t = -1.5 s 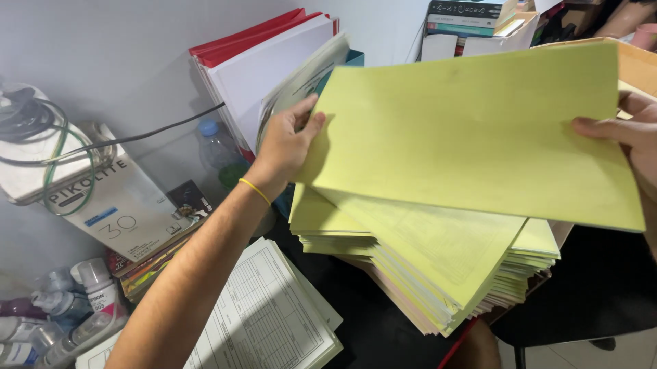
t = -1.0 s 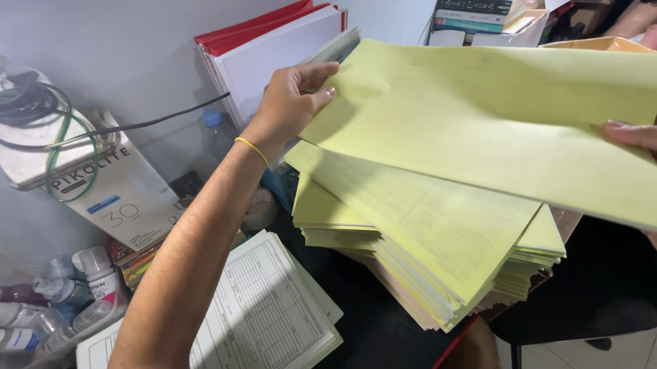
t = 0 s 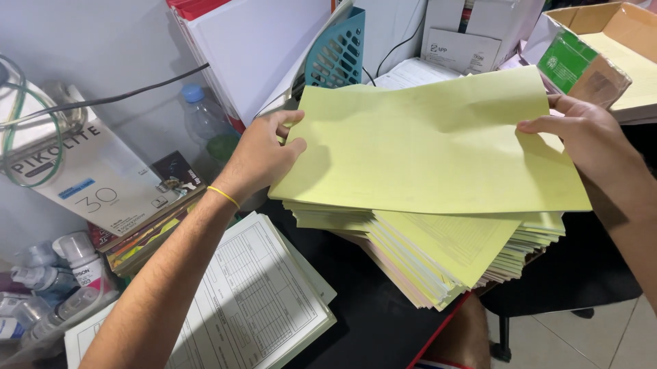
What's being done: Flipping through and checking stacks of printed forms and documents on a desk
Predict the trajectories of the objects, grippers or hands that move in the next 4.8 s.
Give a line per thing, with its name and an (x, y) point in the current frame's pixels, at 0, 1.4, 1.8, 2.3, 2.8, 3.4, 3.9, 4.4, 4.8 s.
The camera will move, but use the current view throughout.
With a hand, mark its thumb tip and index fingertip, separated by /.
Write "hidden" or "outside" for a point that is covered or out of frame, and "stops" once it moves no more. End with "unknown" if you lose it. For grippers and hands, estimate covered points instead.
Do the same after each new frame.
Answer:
sheaf of yellow-backed forms: (426, 144) (421, 155) (424, 157) (422, 155) (427, 157) (314, 200) stops
sheaf of forms with white front and yellow back: (221, 307) (221, 307) (221, 307) (221, 307) (221, 307) (221, 307) (221, 307) (184, 357) (180, 341)
left hand: (298, 143)/(300, 115) (330, 219)/(318, 107) (321, 217)/(310, 122) (311, 222)/(306, 135) (349, 223)/(357, 163) (339, 229)/(337, 162) outside/(274, 357) (271, 347)/(263, 341) (251, 343)/(250, 342)
right hand: (522, 127)/(516, 99) (544, 251)/(560, 170) (543, 237)/(549, 181) (532, 238)/(542, 186) (506, 228)/(512, 208) (571, 162)/(558, 169) (406, 365)/(394, 349) (331, 333)/(329, 313) (295, 298)/(280, 282)

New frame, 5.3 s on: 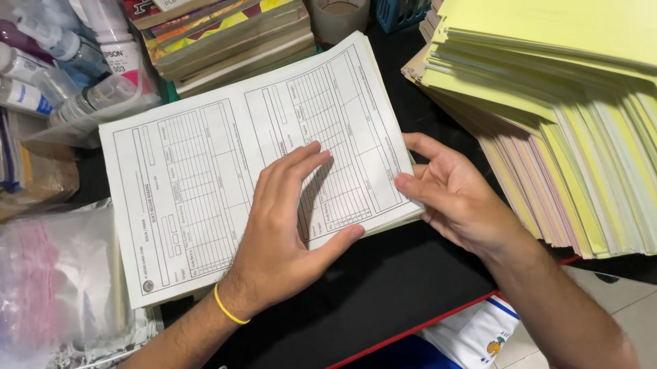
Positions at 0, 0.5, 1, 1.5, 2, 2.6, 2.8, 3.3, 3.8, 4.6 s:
sheaf of forms with white front and yellow back: (257, 169) (260, 169) (240, 182) (245, 180) (256, 164) (263, 150) (269, 147) (261, 154) (263, 155) (268, 156)
left hand: (360, 228)/(327, 157) (318, 210)/(310, 154) (298, 181)/(300, 164) (309, 198)/(312, 162) (359, 241)/(330, 166) (318, 194)/(314, 195) (326, 201)/(316, 201) (340, 223)/(347, 177) (305, 202)/(323, 179) (362, 241)/(324, 166)
right hand: (398, 181)/(381, 147) (411, 186)/(389, 147) (407, 188)/(389, 149) (398, 184)/(395, 139) (400, 181)/(394, 191) (407, 178)/(415, 201) (403, 182)/(417, 202) (396, 178)/(417, 201) (403, 184)/(419, 204) (399, 196)/(409, 148)

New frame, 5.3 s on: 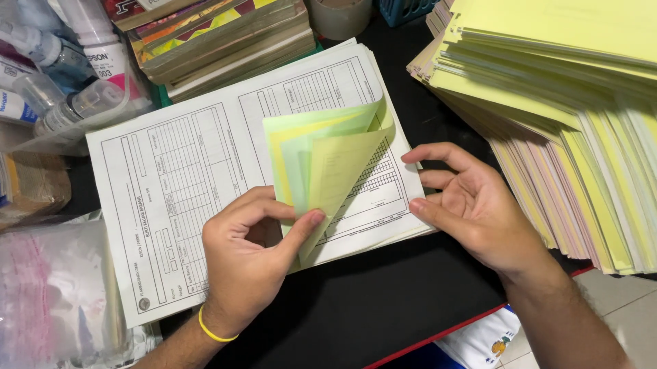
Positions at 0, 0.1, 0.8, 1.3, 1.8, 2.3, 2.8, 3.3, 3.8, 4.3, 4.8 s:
left hand: (320, 215)/(299, 227) (318, 214)/(290, 231) (351, 243)/(333, 200) (340, 229)/(333, 196) (343, 229)/(336, 197) (321, 226)/(345, 200) (318, 208)/(309, 217) (346, 240)/(334, 195) (358, 246)/(333, 191) (315, 209)/(313, 207) (323, 215)/(308, 221)
right hand: (410, 206)/(403, 163) (406, 206)/(409, 158) (398, 198)/(433, 215) (408, 193)/(423, 210) (408, 192)/(413, 205) (407, 194)/(416, 208) (411, 194)/(412, 211) (409, 213)/(391, 182) (397, 209)/(409, 144) (417, 200)/(393, 184) (400, 201)/(410, 151)

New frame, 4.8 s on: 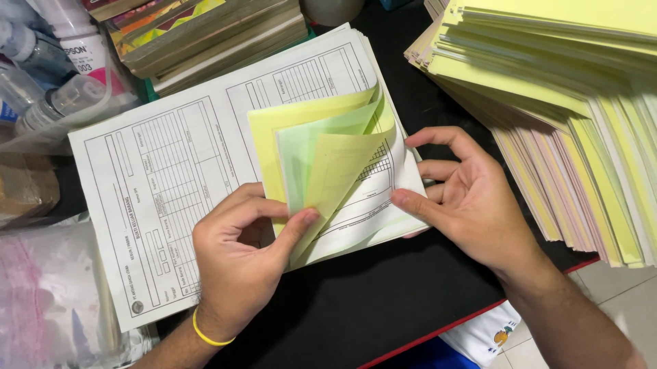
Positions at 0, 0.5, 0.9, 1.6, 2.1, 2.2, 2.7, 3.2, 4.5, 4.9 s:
left hand: (315, 213)/(300, 220) (303, 215)/(324, 194) (316, 211)/(313, 197) (329, 231)/(340, 193) (348, 246)/(325, 179) (340, 235)/(325, 186) (304, 207)/(300, 200) (292, 201)/(275, 186) (355, 244)/(328, 196) (352, 242)/(324, 198)
right hand: (396, 197)/(405, 145) (394, 187)/(418, 207) (411, 187)/(404, 204) (415, 203)/(391, 204) (398, 207)/(406, 140) (399, 201)/(404, 137) (412, 201)/(393, 169) (400, 201)/(402, 137) (394, 183)/(408, 205) (412, 181)/(395, 192)

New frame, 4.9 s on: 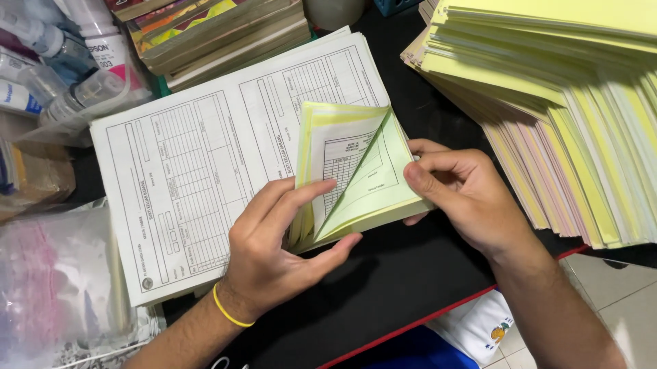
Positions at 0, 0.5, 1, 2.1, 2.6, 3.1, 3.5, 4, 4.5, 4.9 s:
sheaf of forms with white front and yellow back: (251, 164) (239, 254) (354, 277) outside outside outside outside outside outside outside
left hand: (351, 228)/(326, 185) (313, 266)/(334, 241) outside outside outside outside outside outside outside outside
right hand: (407, 172)/(391, 185) (478, 186)/(432, 196) (475, 280)/(465, 252) (572, 358)/(577, 320) outside unknown

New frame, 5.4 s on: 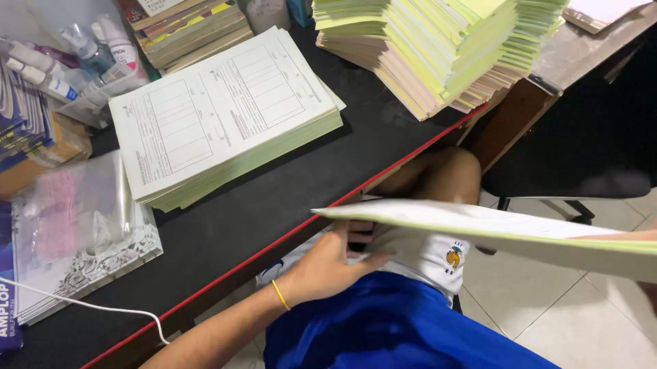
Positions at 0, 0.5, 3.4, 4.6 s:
sheaf of forms with white front and yellow back: (483, 234) (415, 110) outside outside
left hand: (388, 257)/(364, 211) (261, 180)/(241, 244) outside outside

